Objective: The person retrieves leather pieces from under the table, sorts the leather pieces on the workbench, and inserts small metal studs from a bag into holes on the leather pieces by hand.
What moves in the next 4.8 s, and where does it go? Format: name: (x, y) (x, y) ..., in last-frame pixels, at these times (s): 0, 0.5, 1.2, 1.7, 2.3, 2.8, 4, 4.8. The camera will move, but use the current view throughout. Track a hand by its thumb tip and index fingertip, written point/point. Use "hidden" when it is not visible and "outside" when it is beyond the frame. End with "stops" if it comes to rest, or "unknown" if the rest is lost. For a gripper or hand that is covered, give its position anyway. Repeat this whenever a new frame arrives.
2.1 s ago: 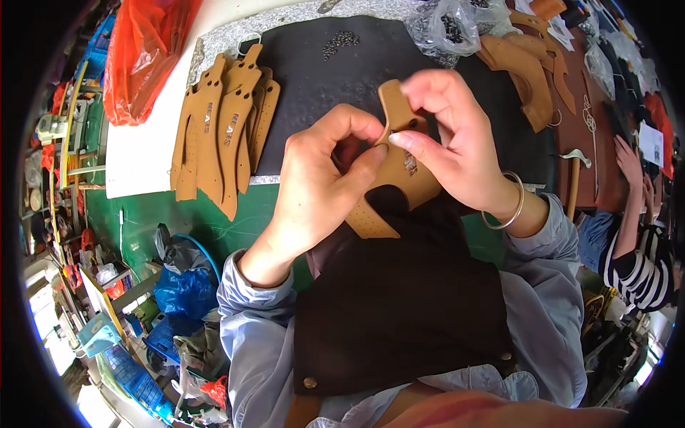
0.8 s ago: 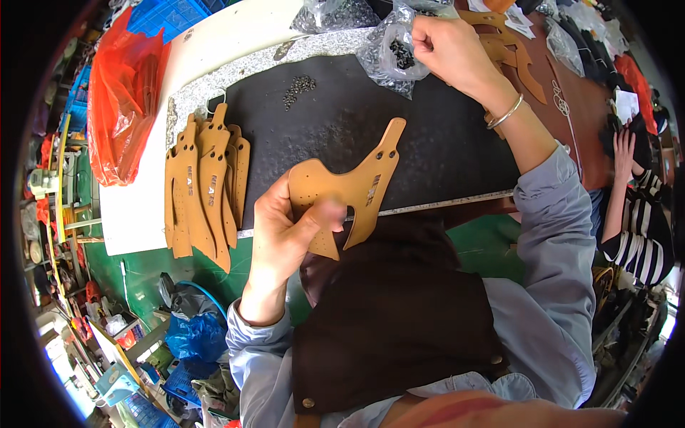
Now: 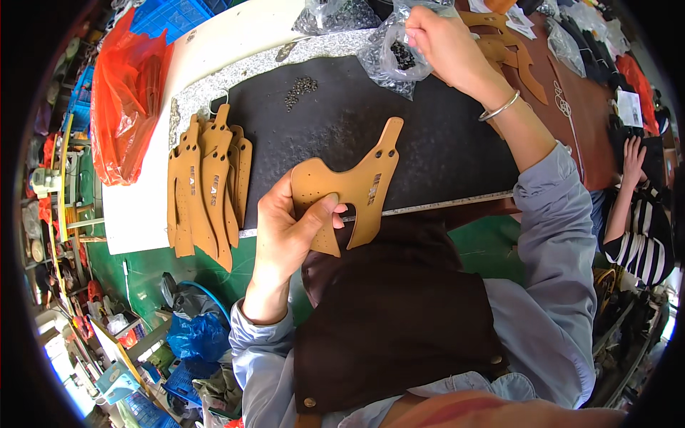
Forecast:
perforated tan leather piece with logo: (346, 185) (351, 177) (375, 196) (379, 196) (398, 198) (466, 135) (554, 166) (568, 171)
small dark metal stud: hidden (398, 65) (356, 179) (361, 185) (359, 182) (462, 100) (588, 145) (600, 156)
left hand: (332, 200)/(330, 172) (324, 181)/(329, 166) (351, 196)/(356, 183) (354, 202)/(353, 200) (363, 210)/(362, 196) (407, 247)/(419, 177) (422, 231)/(431, 229) (422, 230)/(430, 229)
right hand: (411, 33)/(416, 34) (406, 65)/(411, 66) (362, 179)/(369, 173) (370, 180)/(371, 165) (446, 171)/(457, 102) (502, 158)/(496, 136) (586, 181)/(564, 179) (588, 198)/(569, 194)

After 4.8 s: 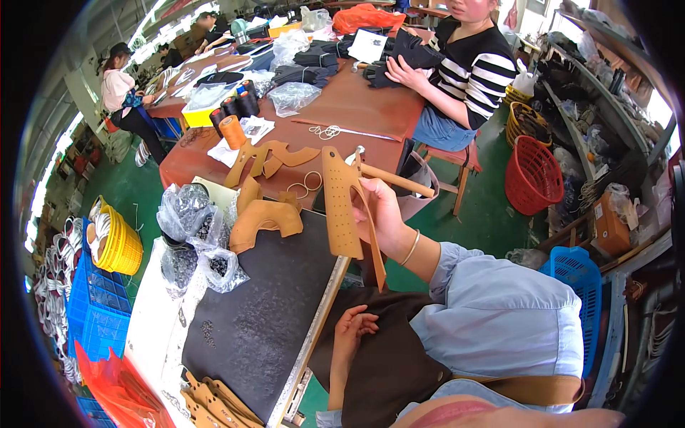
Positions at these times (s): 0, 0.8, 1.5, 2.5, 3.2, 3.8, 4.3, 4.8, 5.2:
perforated tan leather piece with logo: (346, 182) (338, 185) (299, 394) (218, 426) (220, 415) (227, 418) (210, 425) (279, 374) (335, 350)
small dark metal stud: (332, 154) (317, 165) hidden hidden hidden hidden outside (254, 398) (255, 338)
stack of curved tan leather pieces: (263, 216) (263, 216) (263, 216) (263, 216) (263, 216) (261, 273) (256, 340) (256, 340) (265, 317)
left hand: (359, 315)/(365, 307) (358, 315)/(365, 307) (276, 413)/(271, 409) outside/(177, 425) (205, 424)/(188, 426) (207, 417)/(198, 420) outside (255, 393)/(244, 389) (272, 340)/(255, 330)
right hand: (364, 177)/(353, 197) (364, 178)/(353, 191) (295, 392)/(281, 378) (275, 407)/(241, 401) (253, 203)/(244, 191) (241, 247)/(227, 244) (263, 282)/(247, 275) (273, 345)/(269, 338) (331, 337)/(321, 338)

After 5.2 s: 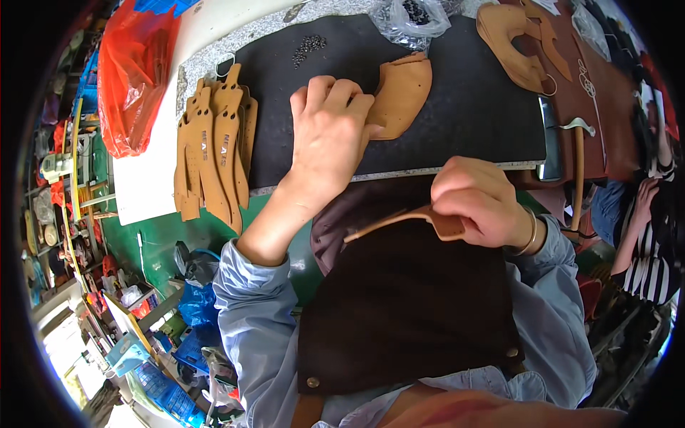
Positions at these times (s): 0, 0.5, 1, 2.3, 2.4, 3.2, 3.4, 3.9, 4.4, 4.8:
perforated tan leather piece with logo: (412, 216) (472, 100) (497, 88) (405, 195) (390, 190) (398, 193) (397, 194) (387, 191) (400, 202) (399, 196)
small dark metal stud: (377, 113) (436, 75) (467, 64) (355, 206) hidden hidden hidden hidden hidden hidden
stack of curved tan leather pieces: (396, 102) (376, 104) (381, 110) (370, 106) (356, 87) stops
second stack of curved tan leather pieces: (501, 41) (501, 41) (519, 29) (375, 141) stops
single curved tan leather piece: hidden hidden hidden (353, 83) (357, 89) (420, 141) (420, 139) (373, 118) (370, 203) (382, 211)
left hand: (370, 126)/(370, 99) (355, 127)/(343, 115) (366, 133)/(352, 104) (326, 109)/(318, 100) (340, 128)/(332, 127) (380, 181)/(385, 165) (380, 182)/(380, 169) (384, 181)/(369, 146) (394, 203)/(406, 179) (391, 203)/(387, 174)
right hand: (438, 212)/(441, 208) (498, 80)/(508, 77) (510, 67)/(515, 63) (430, 178)/(431, 167) (424, 188)/(423, 182) (420, 179)/(419, 164) (412, 173)/(423, 157) (407, 173)/(414, 149) (415, 180)/(427, 177) (413, 185)/(427, 163)

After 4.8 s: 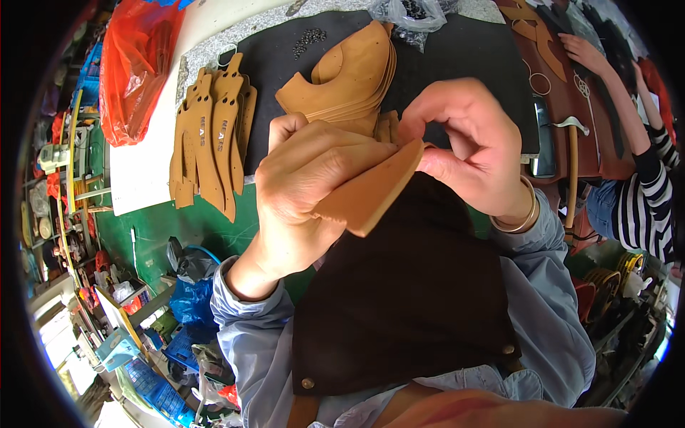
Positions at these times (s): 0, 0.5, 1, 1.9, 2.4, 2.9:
perforated tan leather piece with logo: (391, 181) (389, 175) (388, 169) (413, 193) (418, 196) (391, 216)
single curved tan leather piece: (375, 190) (403, 245) (401, 116) (435, 180) (443, 187) (486, 222)
left hand: (384, 183)/(380, 154) (387, 204)/(402, 172) (344, 120)/(319, 86) (368, 180)/(338, 169) (379, 202)/(364, 190) (370, 206)/(347, 160)
right hand: (406, 165)/(419, 143) (411, 174)/(430, 162) (418, 136)/(407, 102) (461, 217)/(494, 174) (485, 215)/(507, 184) (474, 229)/(499, 202)

